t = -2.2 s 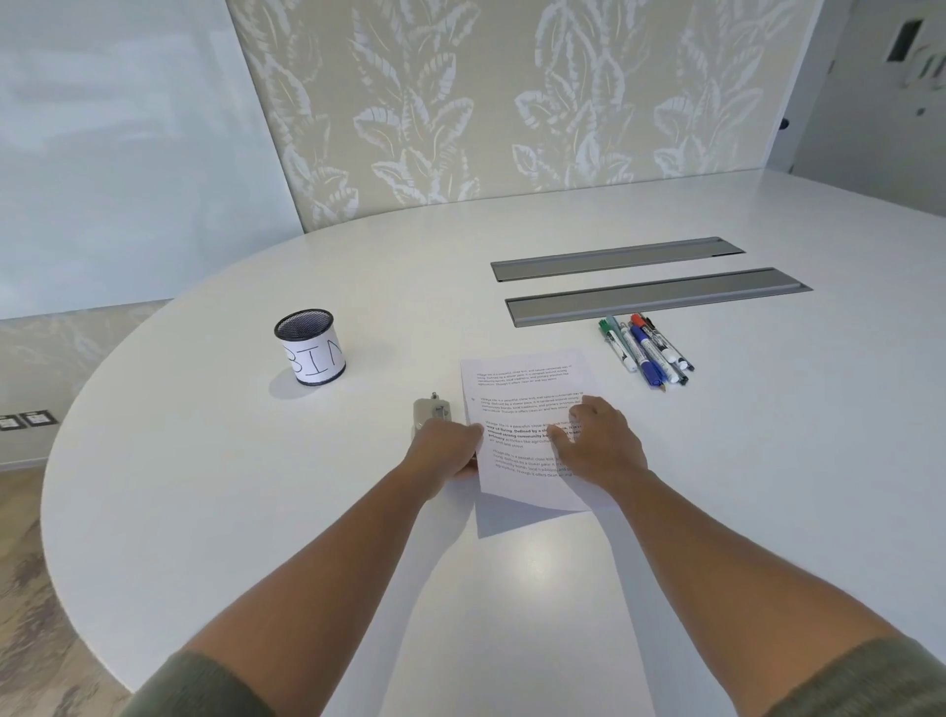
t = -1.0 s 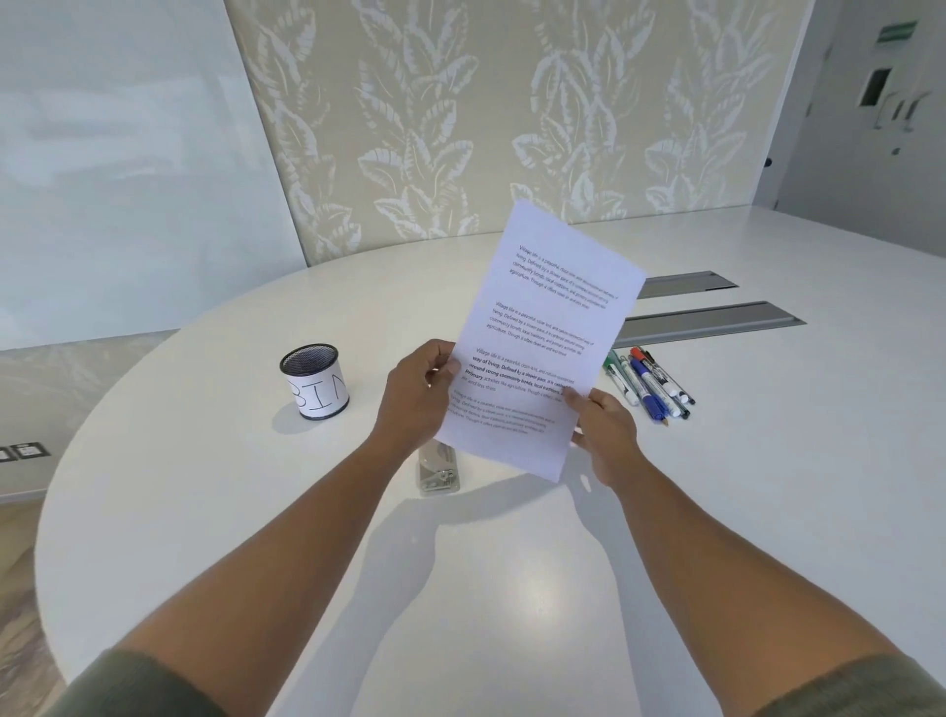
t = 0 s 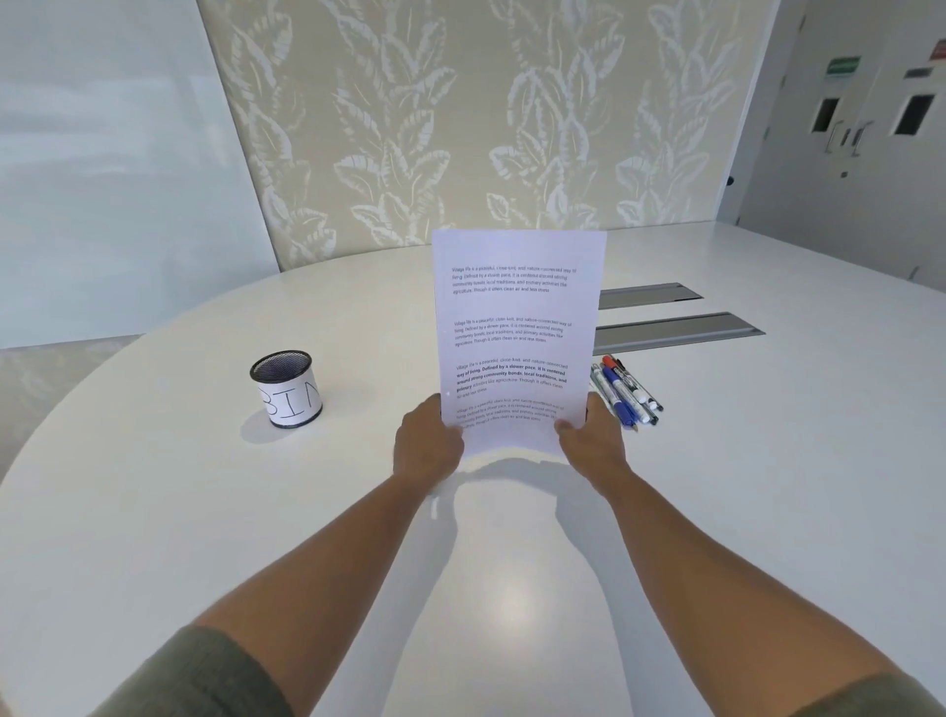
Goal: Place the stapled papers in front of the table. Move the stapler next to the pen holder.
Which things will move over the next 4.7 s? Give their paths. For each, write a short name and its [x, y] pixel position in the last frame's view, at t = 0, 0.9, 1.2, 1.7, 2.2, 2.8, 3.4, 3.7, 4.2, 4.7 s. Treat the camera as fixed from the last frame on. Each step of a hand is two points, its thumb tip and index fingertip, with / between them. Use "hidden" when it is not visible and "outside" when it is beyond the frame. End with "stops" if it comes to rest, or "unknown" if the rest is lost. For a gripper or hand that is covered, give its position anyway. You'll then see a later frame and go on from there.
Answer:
stapled printed white papers: [517, 343] [505, 335] [475, 318] [440, 307] [426, 356] [431, 361] stops
small grey metal stapler: [413, 471] [413, 471] [413, 471] [413, 471] [413, 471] [413, 471] [413, 471] [413, 471] [413, 470] [388, 455]
left hand: [449, 429]/[455, 417] [447, 429]/[453, 428] [427, 399]/[432, 399] [395, 376]/[403, 373] [381, 390]/[385, 380] [388, 398]/[367, 398] [388, 426]/[381, 449] [405, 439]/[392, 468] [408, 458]/[398, 472] [375, 445]/[376, 455]
right hand: [564, 423]/[569, 407] [560, 430]/[559, 416] [538, 394]/[531, 376] [503, 366]/[494, 361] [484, 383]/[488, 380] [497, 389]/[502, 385] [469, 426]/[473, 417] [461, 448]/[461, 437] [462, 456]/[456, 448] [462, 456]/[455, 449]

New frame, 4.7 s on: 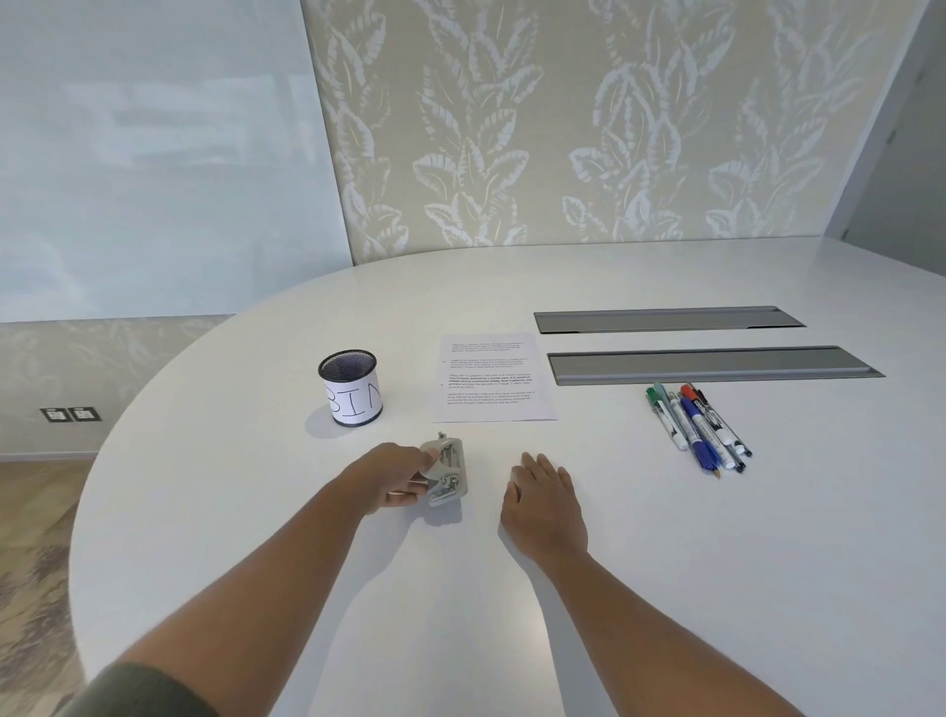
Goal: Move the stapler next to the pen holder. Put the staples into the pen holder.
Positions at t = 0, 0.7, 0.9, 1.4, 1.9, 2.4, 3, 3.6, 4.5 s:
small grey metal stapler: [443, 470] [316, 492] [295, 497] [287, 504] stops
left hand: [431, 458]/[431, 469] [305, 473]/[295, 489] [280, 482]/[273, 497] [281, 479]/[265, 504] [404, 494]/[404, 500] [426, 500]/[441, 502] [482, 511]/[459, 512] [444, 500]/[451, 503] [451, 499]/[455, 505]
right hand: [519, 481]/[512, 471] [520, 483]/[513, 473] [520, 483]/[513, 472] [519, 483]/[512, 488] [495, 472]/[478, 485] [469, 465]/[460, 466] [463, 460]/[459, 457] [471, 460]/[468, 452] [472, 462]/[470, 454]

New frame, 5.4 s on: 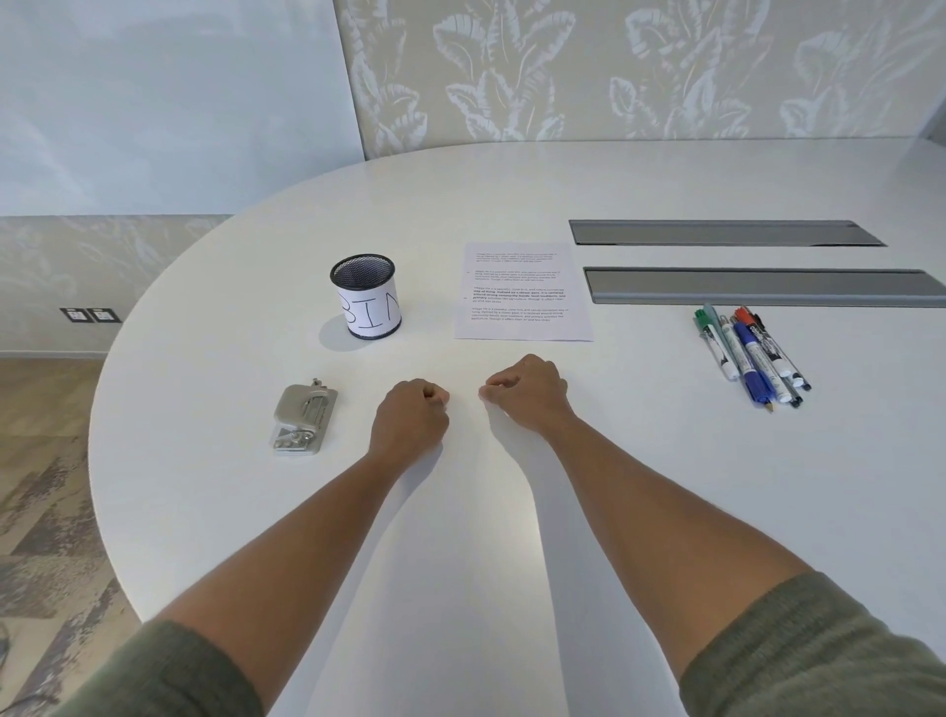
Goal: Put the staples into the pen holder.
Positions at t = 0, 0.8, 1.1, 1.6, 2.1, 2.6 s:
tiny metal staple: [482, 393] [474, 390] [471, 389] [417, 305] [368, 256] [366, 263]
tiny metal staple: [446, 396] [449, 399] [446, 394] [403, 316] [357, 256] [358, 266]
left hand: [429, 405]/[446, 409] [432, 409]/[444, 415] [429, 404]/[441, 412] [394, 315]/[402, 329] [350, 252]/[354, 261] [351, 265]/[350, 269]
right hand: [485, 388]/[486, 396] [485, 397]/[486, 384] [481, 387]/[480, 395] [421, 301]/[419, 310] [372, 251]/[371, 261] [372, 261]/[367, 258]

